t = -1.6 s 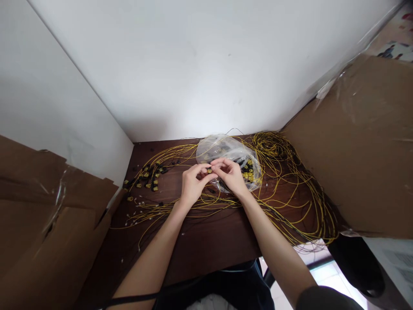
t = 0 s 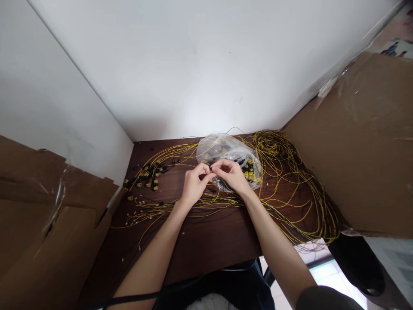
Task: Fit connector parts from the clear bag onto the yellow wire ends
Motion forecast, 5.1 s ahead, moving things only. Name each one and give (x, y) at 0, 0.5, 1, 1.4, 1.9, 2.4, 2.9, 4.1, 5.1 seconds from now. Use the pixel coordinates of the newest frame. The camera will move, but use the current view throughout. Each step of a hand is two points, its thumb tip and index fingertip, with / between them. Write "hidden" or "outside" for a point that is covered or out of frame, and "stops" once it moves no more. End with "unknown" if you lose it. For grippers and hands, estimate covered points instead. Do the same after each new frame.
yellow and black connector: (210, 170) (211, 170) (210, 170) (210, 171) (209, 170) (193, 161) (147, 156) (146, 166) hidden
yellow wire with connector end: (219, 188) (218, 188) (218, 188) (219, 188) (218, 187) (206, 170) (230, 147) (207, 140) hidden
left hand: (215, 174)/(209, 176) (215, 174)/(209, 176) (215, 175)/(209, 177) (215, 176)/(209, 178) (214, 176)/(215, 166) (199, 162)/(195, 157) (155, 153)/(147, 150) (157, 162)/(148, 163) (194, 168)/(196, 164)
right hand: (212, 169)/(212, 169) (213, 167)/(214, 169) (212, 169)/(213, 171) (212, 170)/(213, 172) (211, 170)/(213, 172) (210, 176)/(203, 179) (339, 138)/(320, 158) (259, 138)/(256, 134) (228, 185)/(231, 188)

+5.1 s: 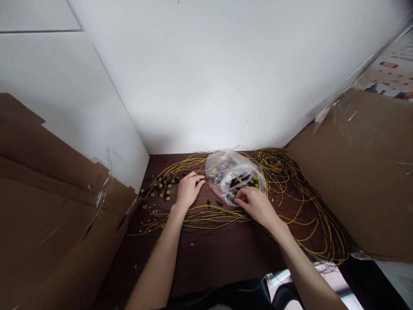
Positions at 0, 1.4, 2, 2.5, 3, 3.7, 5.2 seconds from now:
yellow and black wire pair: hidden hidden (201, 201) (208, 194) (203, 202) (200, 201) (195, 202)
left hand: (204, 180)/(206, 177) (189, 176)/(189, 174) (188, 174)/(191, 171) (188, 173)/(191, 172) (188, 173)/(192, 171) (191, 203)/(193, 205) (193, 204)/(191, 205)
right hand: (236, 199)/(238, 201) (226, 193)/(223, 190) (209, 201)/(209, 203) (218, 189)/(219, 192) (210, 203)/(209, 206) (208, 200)/(205, 200) (198, 202)/(199, 204)

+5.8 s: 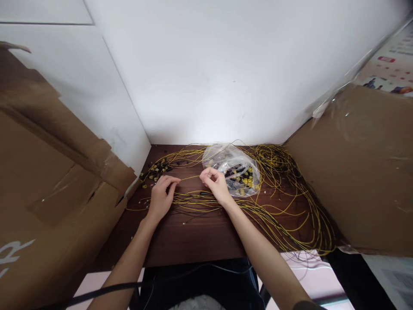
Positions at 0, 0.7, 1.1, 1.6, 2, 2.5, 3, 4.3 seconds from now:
yellow and black wire pair: (190, 177) (194, 172) (193, 172) (191, 173) (184, 180) (184, 186) (190, 183) (211, 167)
left hand: (177, 183)/(181, 182) (173, 181)/(175, 176) (172, 180)/(173, 176) (172, 180)/(174, 179) (175, 183)/(179, 180) (183, 189)/(181, 178) (186, 189)/(187, 184) (201, 178)/(204, 168)
right hand: (201, 175)/(202, 179) (214, 168)/(215, 173) (215, 167)/(217, 172) (210, 173)/(209, 161) (196, 185)/(187, 180) (185, 190)/(181, 185) (191, 182)/(191, 180) (225, 163)/(227, 161)

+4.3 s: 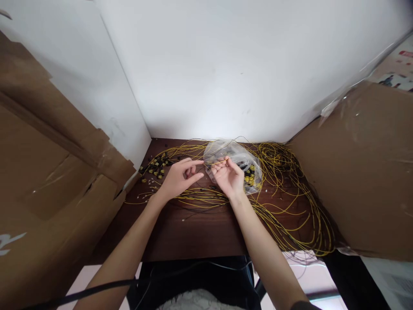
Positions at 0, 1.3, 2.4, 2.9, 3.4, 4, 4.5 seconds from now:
yellow and black wire pair: (213, 164) (207, 177) (204, 178) (207, 178) (206, 184) (207, 180) (210, 180)
left hand: (202, 174)/(205, 164) (206, 173)/(207, 179) (193, 163)/(197, 167) (199, 168)/(202, 180) (214, 188)/(217, 189) (208, 180)/(210, 181) (206, 175)/(206, 182)
right hand: (228, 159)/(229, 158) (211, 184)/(210, 180) (214, 190)/(210, 193) stops

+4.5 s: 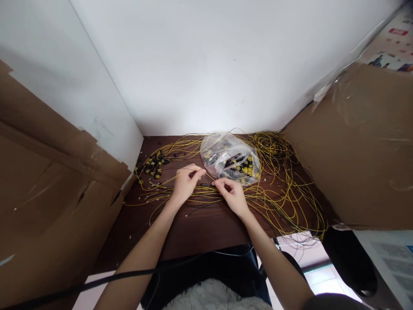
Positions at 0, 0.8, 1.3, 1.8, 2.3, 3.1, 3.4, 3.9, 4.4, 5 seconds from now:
yellow and black wire pair: (210, 175) (209, 175) (211, 176) (214, 178) (217, 178) (220, 184) (223, 185) (219, 185) (220, 182) (215, 208)
left hand: (205, 170)/(205, 177) (195, 163)/(199, 168) (183, 157)/(187, 161) (178, 156)/(182, 161) (175, 155)/(177, 159) (192, 159)/(191, 169) (193, 160)/(192, 171) (179, 155)/(180, 167) (179, 155)/(181, 164) (179, 154)/(182, 162)
right hand: (216, 183)/(212, 187) (222, 185)/(218, 188) (246, 192)/(242, 192) (257, 190)/(256, 194) (257, 188)/(257, 192) (268, 183)/(266, 187) (267, 186)/(266, 189) (268, 189)/(266, 189) (282, 178)/(279, 177) (241, 188)/(237, 188)

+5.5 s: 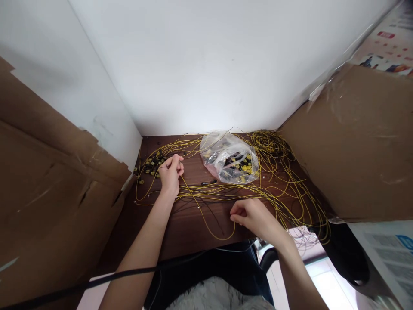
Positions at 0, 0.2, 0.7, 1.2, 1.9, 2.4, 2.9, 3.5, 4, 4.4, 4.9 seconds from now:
yellow and black wire pair: (211, 232) (200, 241) (200, 238) (201, 238) (202, 245) (203, 225) (199, 216) (207, 208) (204, 213) (199, 214) (201, 212)
left hand: (180, 153)/(183, 161) (180, 153)/(183, 161) (181, 153)/(183, 161) (181, 154)/(183, 161) (184, 155)/(186, 162) (208, 169)/(210, 171) (204, 167)/(202, 173) (200, 165)/(200, 163) (208, 169)/(207, 173) (207, 171)/(206, 176) (206, 170)/(205, 176)
right hand: (232, 216)/(231, 218) (217, 225)/(221, 228) (212, 213)/(213, 214) (217, 212)/(216, 213) (228, 222)/(225, 225) (217, 185)/(217, 188) (205, 174)/(204, 176) (207, 164)/(207, 163) (206, 162)/(208, 162) (206, 163)/(206, 165) (204, 166)/(203, 166)

